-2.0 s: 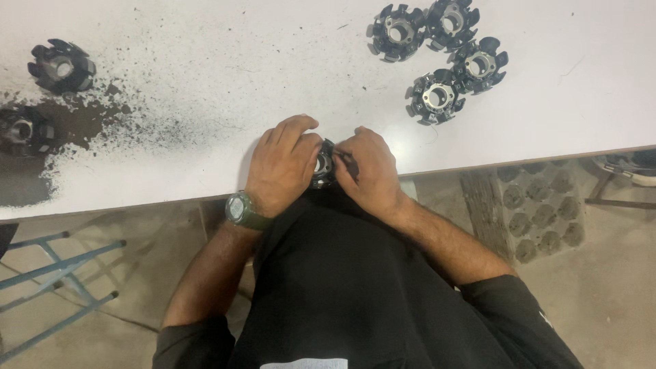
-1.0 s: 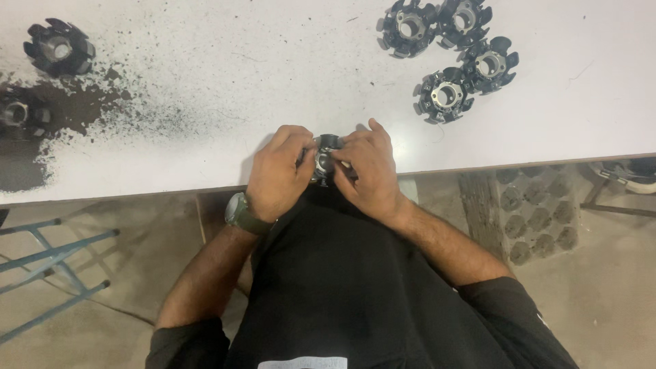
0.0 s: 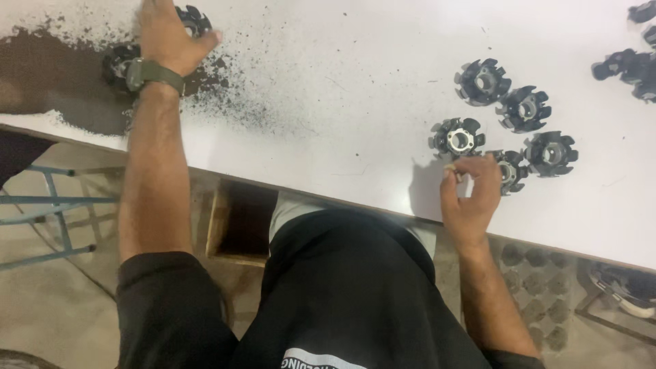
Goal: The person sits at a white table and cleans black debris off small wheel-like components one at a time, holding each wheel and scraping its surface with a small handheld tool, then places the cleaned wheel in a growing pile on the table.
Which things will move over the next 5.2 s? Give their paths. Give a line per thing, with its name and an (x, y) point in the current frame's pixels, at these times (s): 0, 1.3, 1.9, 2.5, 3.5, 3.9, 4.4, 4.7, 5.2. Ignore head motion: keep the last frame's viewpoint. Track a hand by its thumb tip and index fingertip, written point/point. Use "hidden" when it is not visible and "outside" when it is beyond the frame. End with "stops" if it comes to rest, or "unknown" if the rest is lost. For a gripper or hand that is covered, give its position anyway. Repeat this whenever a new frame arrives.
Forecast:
black toothed wheel with metal hub: (184, 27) (375, 190) (373, 187) (375, 187) (376, 187) (375, 188) (375, 192) stops
small scraper blade with taped handle: (453, 170) (399, 202) (394, 199) (394, 200) (390, 193) (401, 191) (398, 192) (397, 201) (394, 205)
left hand: (239, 40)/outside (372, 193)/(371, 183) (376, 192)/(378, 185) (373, 190)/(371, 185) (373, 180)/(370, 175) (370, 180)/(371, 170) (366, 187)/(367, 180) (370, 184)/(368, 177) (364, 191)/(362, 186)
right hand: (454, 173)/(460, 168) (392, 201)/(402, 192) (388, 197)/(394, 191) (389, 199)/(392, 191) (389, 194)/(390, 186) (396, 192)/(402, 184) (393, 192)/(399, 184) (389, 201)/(395, 191) (384, 204)/(390, 195)

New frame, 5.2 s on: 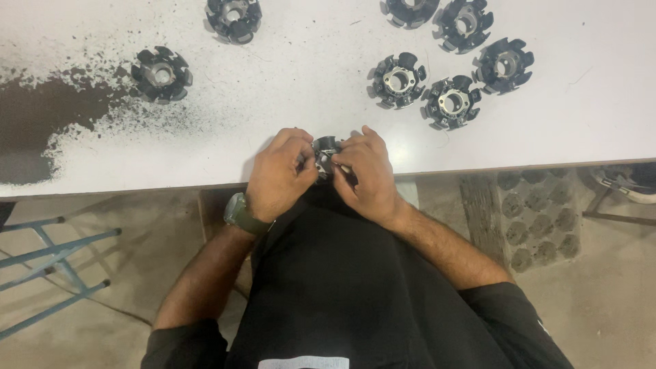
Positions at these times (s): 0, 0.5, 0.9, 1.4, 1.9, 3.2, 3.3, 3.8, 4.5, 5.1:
black toothed wheel with metal hub: (324, 159) (325, 155) (401, 98) (414, 91) stops
black toothed wheel with metal hub: (233, 15) (233, 15) (234, 13) (328, 152) (334, 164) (325, 157) (325, 156) (325, 155) (325, 158) (328, 162)
small scraper blade with taped handle: (343, 167) (383, 128) (415, 97) (355, 148) (345, 136) (351, 167) (351, 165) (351, 166) (355, 157) (346, 167)
left hand: (312, 160)/(308, 156) (303, 156)/(298, 149) (245, 42)/outside (345, 167)/(315, 125) (320, 158)/(310, 146) (327, 165)/(326, 158) (330, 162)/(328, 156) (325, 159)/(322, 157) (316, 151)/(315, 140) (317, 152)/(317, 145)
right hand: (335, 168)/(335, 158) (340, 160)/(337, 150) (409, 97)/(412, 90) (356, 150)/(360, 140) (344, 140)/(347, 130) (345, 166)/(347, 156) (344, 166)/(347, 156) (345, 165)/(347, 158) (349, 156)/(350, 149) (340, 169)/(341, 159)

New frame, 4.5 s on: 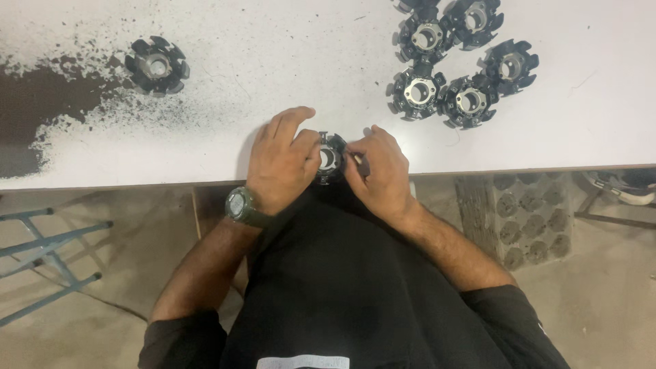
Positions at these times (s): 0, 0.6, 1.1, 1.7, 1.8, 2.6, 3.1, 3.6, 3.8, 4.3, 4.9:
black toothed wheel with metal hub: (157, 66) (157, 66) (157, 66) (158, 63) (181, 80) (328, 155) stops
black toothed wheel with metal hub: (325, 158) (331, 161) (327, 162) (357, 46) stops
small scraper blade with taped handle: (356, 157) (346, 167) (346, 167) (397, 99) (394, 117) (359, 162) (348, 166) (349, 163) (349, 165) (360, 157) (349, 151)
left hand: (315, 149)/(315, 139) (317, 150)/(317, 143) (317, 157)/(315, 152) (179, 83)/(127, 4) (192, 115)/(136, 43) (330, 162)/(327, 146) (324, 160)/(321, 152) (326, 157)/(323, 152) (325, 157)/(324, 152) (315, 154)/(304, 141) (317, 159)/(318, 147)
right hand: (349, 155)/(351, 148) (339, 168)/(341, 159) (340, 167)/(342, 159) (396, 102)/(401, 95) (391, 116)/(396, 109) (351, 160)/(356, 151) (341, 165)/(344, 155) (343, 164)/(348, 154) (343, 164)/(346, 155) (350, 155)/(356, 148) (342, 153)/(345, 143)

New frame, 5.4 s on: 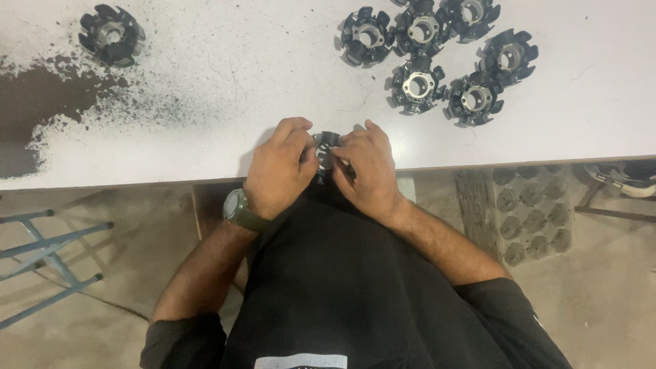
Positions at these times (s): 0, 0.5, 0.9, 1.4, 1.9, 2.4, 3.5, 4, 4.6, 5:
black toothed wheel with metal hub: (324, 157) (329, 157) (362, 70) stops
black toothed wheel with metal hub: (112, 36) (112, 36) (97, 32) (253, 131) (309, 144) (309, 143) (309, 145) (309, 147) (308, 155) (309, 154)
small scraper blade with taped handle: (343, 161) (365, 130) (384, 102) (358, 143) (346, 151) (338, 149) stops
left hand: (311, 152)/(308, 146) (317, 161)/(315, 157) (145, 51)/outside (289, 152)/(256, 89) (318, 150)/(310, 139) (316, 152)/(313, 146) (314, 143)/(309, 143) (311, 144)/(304, 142) (302, 130)/(300, 126) (292, 137)/(290, 132)
right hand: (336, 162)/(336, 151) (337, 156)/(336, 149) (385, 106)/(388, 99) (358, 147)/(363, 140) (343, 152)/(348, 142) (332, 150)/(332, 137) (331, 151)/(330, 141) stops

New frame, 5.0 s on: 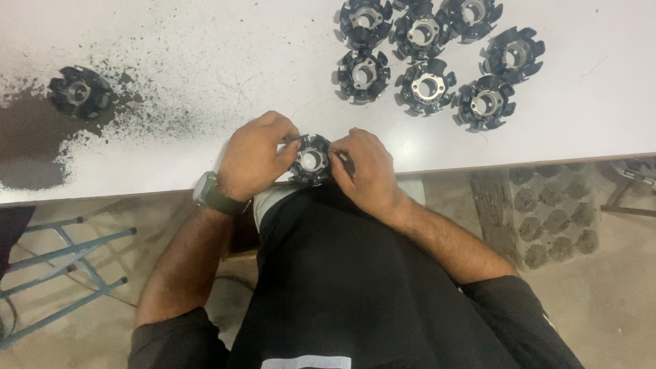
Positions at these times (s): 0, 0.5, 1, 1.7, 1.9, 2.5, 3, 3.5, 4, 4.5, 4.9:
black toothed wheel with metal hub: (310, 160) (311, 161) (315, 162) (318, 162) (318, 162) (406, 113) (420, 110) stops
black toothed wheel with metal hub: (80, 92) (80, 92) (80, 92) (80, 92) (80, 92) (77, 90) (290, 132) (318, 151) stops
small scraper blade with taped handle: (339, 155) (339, 154) (337, 164) (335, 172) (335, 173) (423, 111) (437, 111) (347, 155) (342, 156) stops
left hand: (296, 143)/(295, 139) (300, 151)/(296, 149) (303, 149)/(301, 145) (304, 162)/(299, 158) (304, 162)/(300, 158) (122, 96)/(31, 56) (301, 153)/(280, 84) (321, 157)/(314, 141) (319, 155)/(315, 149) stops
right hand: (333, 156)/(335, 148) (333, 156)/(335, 149) (329, 165)/(330, 155) (328, 172)/(327, 163) (329, 170)/(326, 163) (419, 112)/(423, 105) (432, 110)/(438, 102) (344, 157)/(350, 146) (338, 157)/(338, 145) stops

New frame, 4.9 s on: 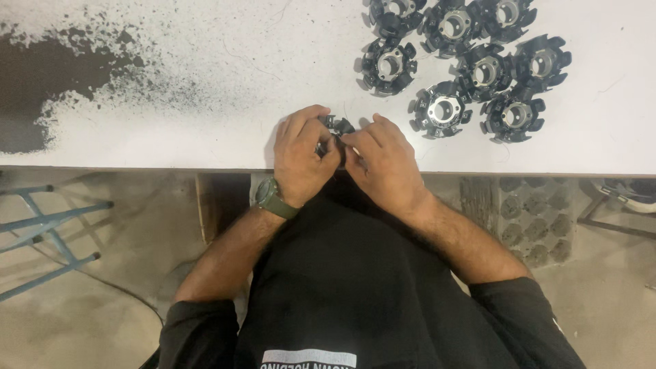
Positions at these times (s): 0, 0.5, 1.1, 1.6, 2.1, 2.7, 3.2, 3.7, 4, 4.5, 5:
black toothed wheel with metal hub: (442, 110) (442, 110) (442, 110) (442, 110) (442, 110) (442, 110) (480, 123) (565, 117) (568, 108) (588, 44) hidden
black toothed wheel with metal hub: (331, 138) (331, 142) (336, 143) (338, 146) (337, 146) (350, 142) (394, 61) (507, 50) (500, 80) (515, 88) outside
black toothed wheel with metal hub: (514, 117) (514, 117) (514, 117) (514, 117) (514, 117) (514, 117) (514, 117) (553, 120) (555, 110) (573, 49) hidden
black toothed wheel with metal hub: (540, 64) (540, 64) (540, 64) (540, 64) (540, 64) (540, 64) (540, 64) (540, 64) (540, 64) (555, 52) (637, 69)
small scraper blade with taped handle: (355, 151) (361, 138) (361, 139) (354, 151) (351, 156) (391, 135) (401, 133) stops
left hand: (329, 141)/(325, 137) (326, 136)/(318, 126) (322, 141)/(322, 132) (322, 139)/(322, 131) (319, 145)/(320, 138) (362, 170)/(363, 107) (399, 98)/(403, 30) (499, 92)/(543, 10) (480, 123)/(531, 56) (502, 124)/(549, 59) (418, 50)/outside
right hand: (350, 149)/(349, 139) (354, 139)/(358, 129) (354, 141)/(356, 130) (347, 153)/(348, 141) (346, 157)/(345, 145) (401, 143)/(417, 129) (449, 146)/(474, 133) (506, 132)/(545, 120) (522, 120)/(562, 106) (552, 64)/(595, 31) (527, 69)/(548, 55)

